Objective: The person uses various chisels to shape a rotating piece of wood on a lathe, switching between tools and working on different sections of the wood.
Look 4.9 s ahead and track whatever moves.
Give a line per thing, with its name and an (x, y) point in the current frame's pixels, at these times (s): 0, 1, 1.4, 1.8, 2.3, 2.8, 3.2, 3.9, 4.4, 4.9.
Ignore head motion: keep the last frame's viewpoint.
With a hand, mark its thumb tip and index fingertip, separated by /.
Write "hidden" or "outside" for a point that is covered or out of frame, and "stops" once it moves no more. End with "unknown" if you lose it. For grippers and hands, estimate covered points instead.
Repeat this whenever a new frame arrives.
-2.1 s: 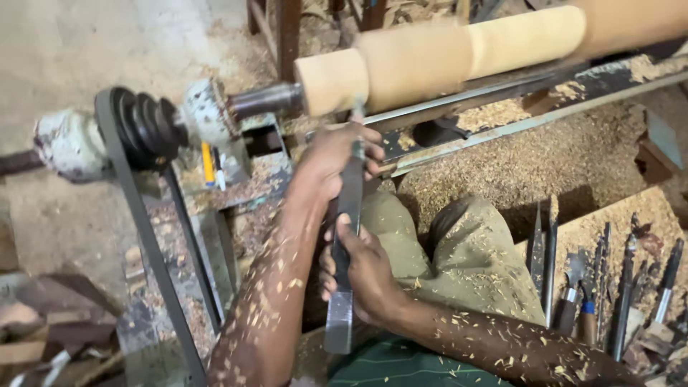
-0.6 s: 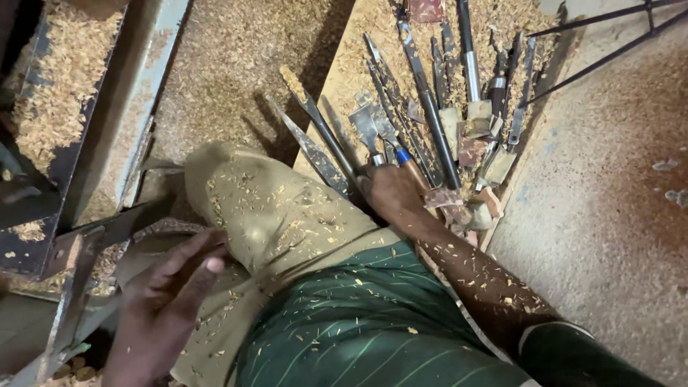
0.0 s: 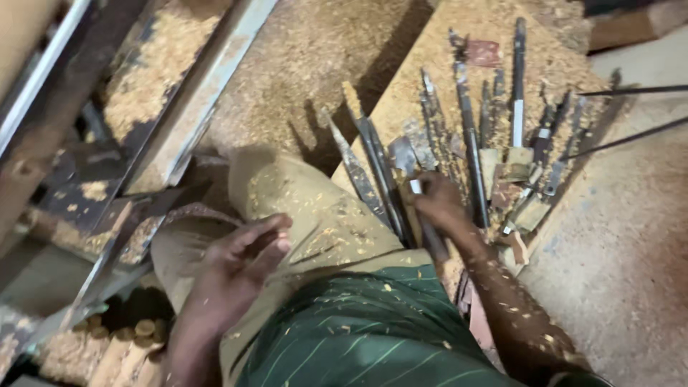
wide-bladed chisel with dark handle: (416, 187) outside outside outside outside outside outside outside outside outside
left hand: (282, 246)/(282, 222) (42, 119)/(58, 108) (22, 107)/(46, 99) (8, 99)/(44, 101) outside/(29, 85) outside/(31, 72) outside/(29, 72) (5, 93)/(42, 93) (13, 104)/(43, 103) (11, 111)/(42, 110)
right hand: (402, 195)/(411, 175) (138, 139)/(89, 95) (105, 105)/(58, 64) (90, 74)/(57, 44) (63, 37)/(24, 20) (53, 15)/outside (41, 7)/outside (78, 72)/(36, 41) (64, 108)/(21, 60) (99, 123)/(51, 76)

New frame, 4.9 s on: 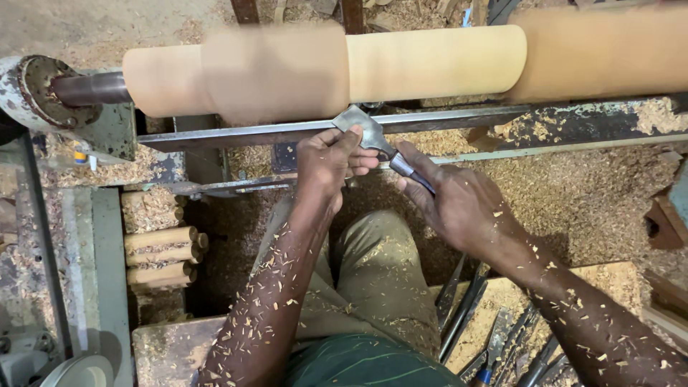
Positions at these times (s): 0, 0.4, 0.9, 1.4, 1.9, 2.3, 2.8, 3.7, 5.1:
wide-bladed chisel with dark handle: (401, 166) (418, 146) (427, 117) (425, 128) (431, 258) (466, 270) (369, 261) (193, 216) (175, 206)
left hand: (357, 128)/(362, 135) (363, 123)/(369, 134) (369, 116)/(377, 126) (368, 132)/(373, 132) (428, 210)/(427, 225) (468, 223)/(468, 235) (366, 208)/(379, 218) (226, 161)/(236, 188) (216, 155)/(219, 182)
right hand: (403, 188)/(404, 143) (420, 165)/(410, 126) (435, 135)/(412, 97) (441, 156)/(419, 112) (445, 272)/(416, 281) (478, 280)/(449, 293) (381, 280)/(357, 288) (185, 216)/(149, 243) (171, 204)/(128, 231)

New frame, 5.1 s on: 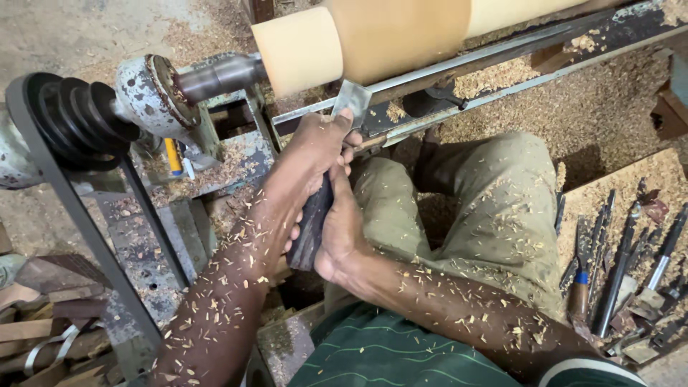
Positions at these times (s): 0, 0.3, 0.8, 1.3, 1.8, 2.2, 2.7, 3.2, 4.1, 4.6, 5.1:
wide-bladed chisel with dark handle: (328, 170) (315, 168) (302, 167) (305, 168) (306, 163) (290, 154) (278, 144) (274, 137) (277, 116) (277, 102) (478, 165)
left hand: (347, 112)/(350, 141) (346, 112)/(348, 143) (339, 112)/(339, 136) (341, 108)/(332, 147) (342, 108)/(331, 148) (338, 105)/(325, 136) (334, 101)/(320, 129) (334, 100)/(321, 126) (324, 80)/(314, 109) (309, 68)/(307, 107) (358, 176)/(359, 160)
right hand: (341, 162)/(307, 198) (328, 162)/(299, 187) (289, 186)/(272, 179) (260, 215)/(258, 202) (257, 211)/(255, 200) (241, 203)/(239, 187) (226, 185)/(220, 174) (213, 177)/(209, 166) (229, 178)/(228, 169) (246, 180)/(244, 170) (397, 228)/(401, 186)

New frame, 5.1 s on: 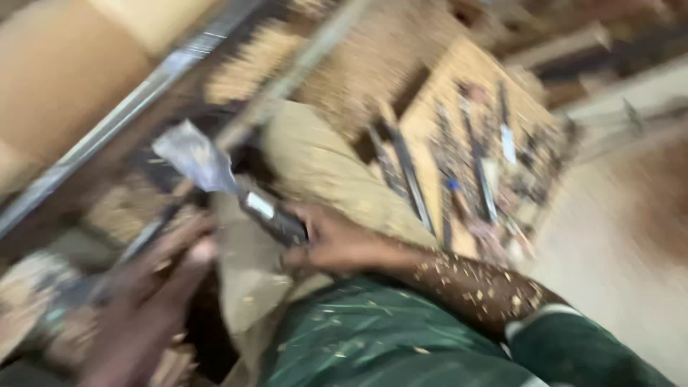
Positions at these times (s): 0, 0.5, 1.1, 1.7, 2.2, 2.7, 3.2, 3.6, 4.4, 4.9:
long flat steel chisel with narrow tip: (449, 156) (449, 156) (459, 142) (450, 92) (406, 9) (381, 20) (379, 16) (381, 14) (385, 10) (383, 8)
wide-bladed chisel with dark handle: (258, 204) (436, 157) (440, 139) stops
left hand: (205, 248)/(205, 226) (241, 259)/(245, 243) (364, 163)/(358, 165) (436, 74)/(412, 81) outside outside outside outside outside outside
right hand: (285, 266)/(266, 223) (432, 184)/(441, 165) (444, 143)/(446, 141) (435, 110)/(440, 105) (406, 73)/(389, 43) (384, 54)/(371, 30) (380, 55)/(370, 31) (385, 53)/(372, 30) (389, 47)/(375, 19) (387, 41)/(374, 15)

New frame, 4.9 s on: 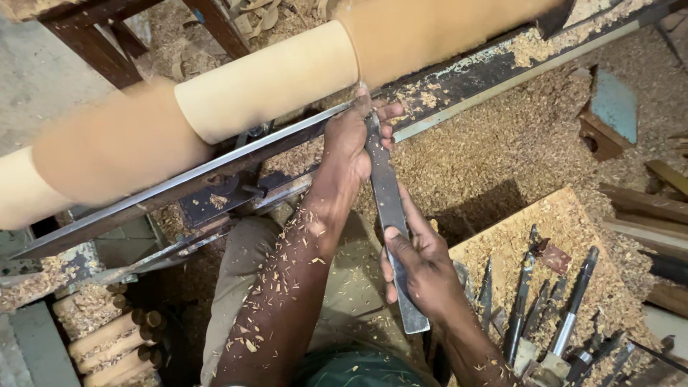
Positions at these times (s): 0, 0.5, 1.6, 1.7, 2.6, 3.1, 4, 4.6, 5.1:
long flat steel chisel with narrow tip: (388, 206) (383, 206) (361, 204) (363, 204) (357, 202) (364, 203) (371, 212) (379, 208) (380, 206)
right hand: (386, 232)/(402, 184) (380, 232)/(399, 184) (353, 233)/(380, 185) (356, 232)/(382, 185) (348, 228)/(375, 181) (357, 227)/(380, 182) (364, 238)/(389, 193) (373, 235)/(394, 187) (372, 232)/(393, 181)

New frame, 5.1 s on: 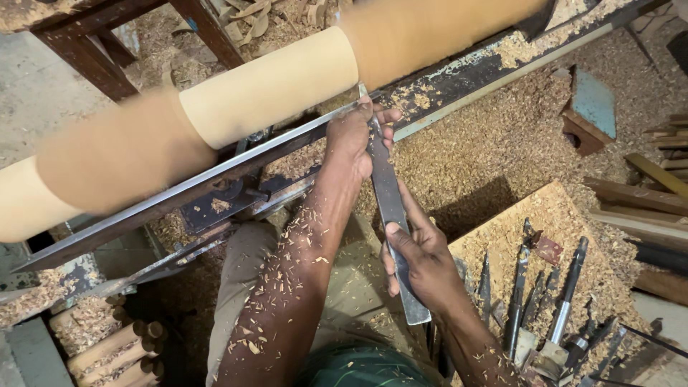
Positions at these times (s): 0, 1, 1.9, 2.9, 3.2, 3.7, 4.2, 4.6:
long flat steel chisel with narrow tip: (389, 203) (485, 291) (509, 282) stops
wide-bladed chisel with dark handle: (455, 306) (455, 306) (442, 259) (382, 153) (381, 151) (369, 149) (357, 146) (353, 146)
left hand: (365, 97)/(379, 106) (373, 240)/(376, 230) (437, 223)/(438, 223) (382, 102)/(397, 123) (382, 101)/(396, 123) (374, 99)/(388, 123) (368, 110)/(379, 138) (370, 110)/(375, 137)
right hand: (385, 228)/(399, 179) (473, 317)/(474, 309) (433, 295)/(442, 270) (384, 168)/(372, 191) (382, 166)/(369, 187) (367, 164)/(354, 185) (352, 159)/(333, 179) (349, 161)/(328, 183)

